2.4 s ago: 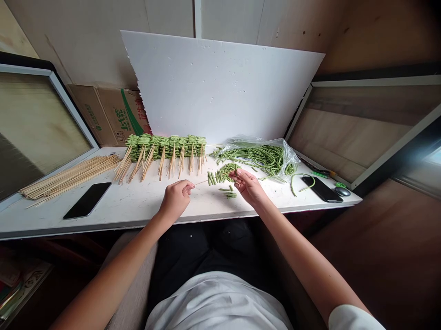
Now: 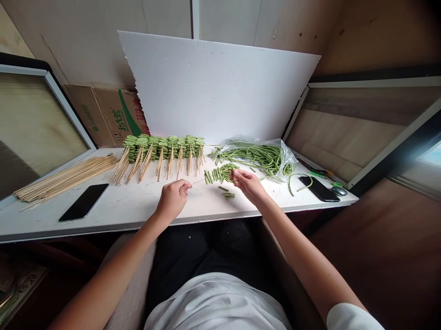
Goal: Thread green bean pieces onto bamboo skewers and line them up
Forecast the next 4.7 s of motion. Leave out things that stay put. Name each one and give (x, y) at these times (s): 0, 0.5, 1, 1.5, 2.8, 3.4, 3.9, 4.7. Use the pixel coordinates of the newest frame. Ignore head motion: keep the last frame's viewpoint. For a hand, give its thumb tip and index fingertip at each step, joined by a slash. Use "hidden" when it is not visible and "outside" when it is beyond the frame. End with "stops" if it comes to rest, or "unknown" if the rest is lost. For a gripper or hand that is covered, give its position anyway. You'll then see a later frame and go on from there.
right hand: (234, 172)/(231, 173) (234, 171)/(230, 172) (233, 172)/(231, 172) (232, 174)/(230, 174) (231, 175)/(231, 174) (225, 178)/(226, 177) (226, 179)/(226, 176) (236, 170)/(234, 169)

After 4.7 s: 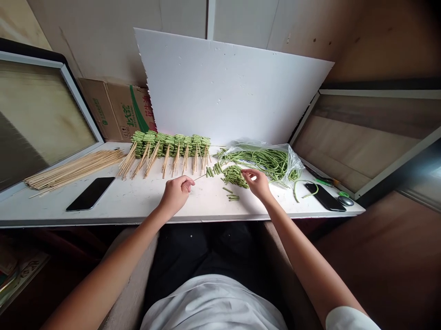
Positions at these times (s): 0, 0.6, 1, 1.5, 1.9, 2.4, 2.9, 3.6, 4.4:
bamboo skewer with green bean pieces: (206, 174) (201, 170) (201, 171) (204, 174) (207, 178) (208, 179) (208, 179) (213, 181) (212, 182)
green bean piece: hidden hidden hidden hidden hidden hidden (232, 192) (240, 177) (239, 178)
right hand: (242, 172)/(240, 171) (232, 167)/(232, 168) (235, 194)/(234, 192) (237, 198)/(235, 199) (236, 197)/(233, 198) (238, 198)/(234, 198) (236, 192)/(232, 194) (243, 174)/(239, 176) (242, 175)/(240, 174)

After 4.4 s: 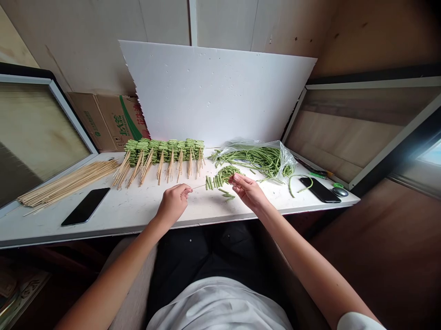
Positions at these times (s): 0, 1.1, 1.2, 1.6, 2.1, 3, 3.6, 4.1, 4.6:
bamboo skewer with green bean pieces: (206, 185) (207, 185) (209, 187) (209, 187) (207, 186) (210, 188) stops
green bean piece: (232, 179) (232, 179) (233, 180) (233, 180) (232, 180) (224, 185) hidden hidden hidden
left hand: (184, 192)/(191, 194) (181, 196)/(193, 195) (182, 198)/(193, 196) (182, 199)/(194, 197) (184, 196)/(191, 198) (184, 198)/(193, 198) (183, 199)/(194, 198) (189, 201)/(199, 200) (190, 199)/(198, 199)
right hand: (234, 176)/(232, 175) (234, 176)/(233, 179) (234, 177)/(233, 179) (233, 178)/(233, 179) (231, 179)/(230, 179) (224, 185)/(224, 190) (219, 187)/(224, 196) (214, 195)/(216, 194) (215, 195)/(217, 192)

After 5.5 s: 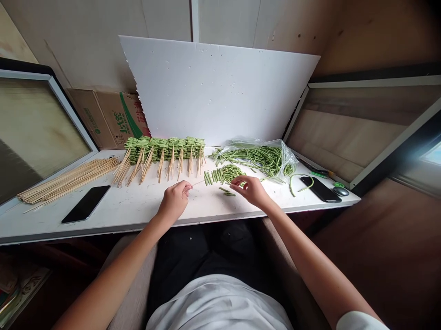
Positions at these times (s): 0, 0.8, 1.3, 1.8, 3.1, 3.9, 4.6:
green bean piece: (231, 185) (231, 177) (233, 178) (236, 176) (234, 181) hidden hidden
right hand: (230, 186)/(230, 185) (238, 172)/(234, 175) (238, 173)/(235, 175) (237, 174)/(236, 174) (235, 178)/(235, 181) (226, 187)/(226, 189) (224, 192)/(220, 192)

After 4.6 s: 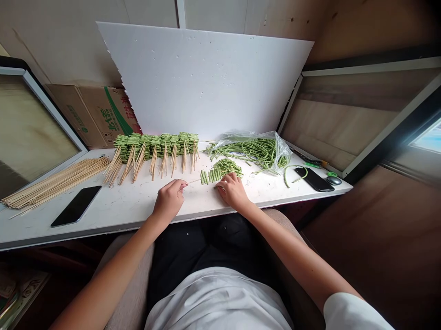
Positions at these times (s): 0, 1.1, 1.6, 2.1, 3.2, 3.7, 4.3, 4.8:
green bean piece: (218, 186) (225, 171) (223, 172) (223, 173) (223, 172) (217, 170) hidden hidden
green bean piece: hidden hidden hidden hidden hidden (226, 180) (227, 171) (224, 172)
right hand: (218, 187)/(215, 187) (231, 167)/(227, 167) (229, 168)/(228, 169) (227, 170)/(226, 170) (226, 171)/(225, 169) (223, 181)/(223, 182) (228, 170)/(226, 170) (229, 168)/(226, 171)

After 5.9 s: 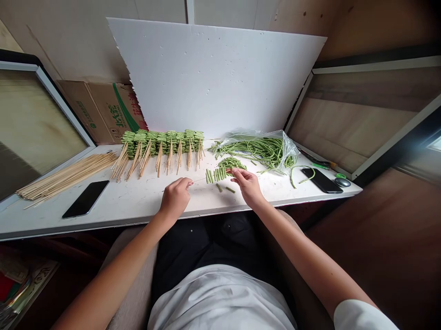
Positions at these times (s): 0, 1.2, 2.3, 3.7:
green bean piece: (230, 190) (230, 190) (229, 187) (233, 170)
right hand: (233, 169)/(229, 172) (232, 172)/(230, 174) (225, 187)/(225, 187) (236, 167)/(232, 168)

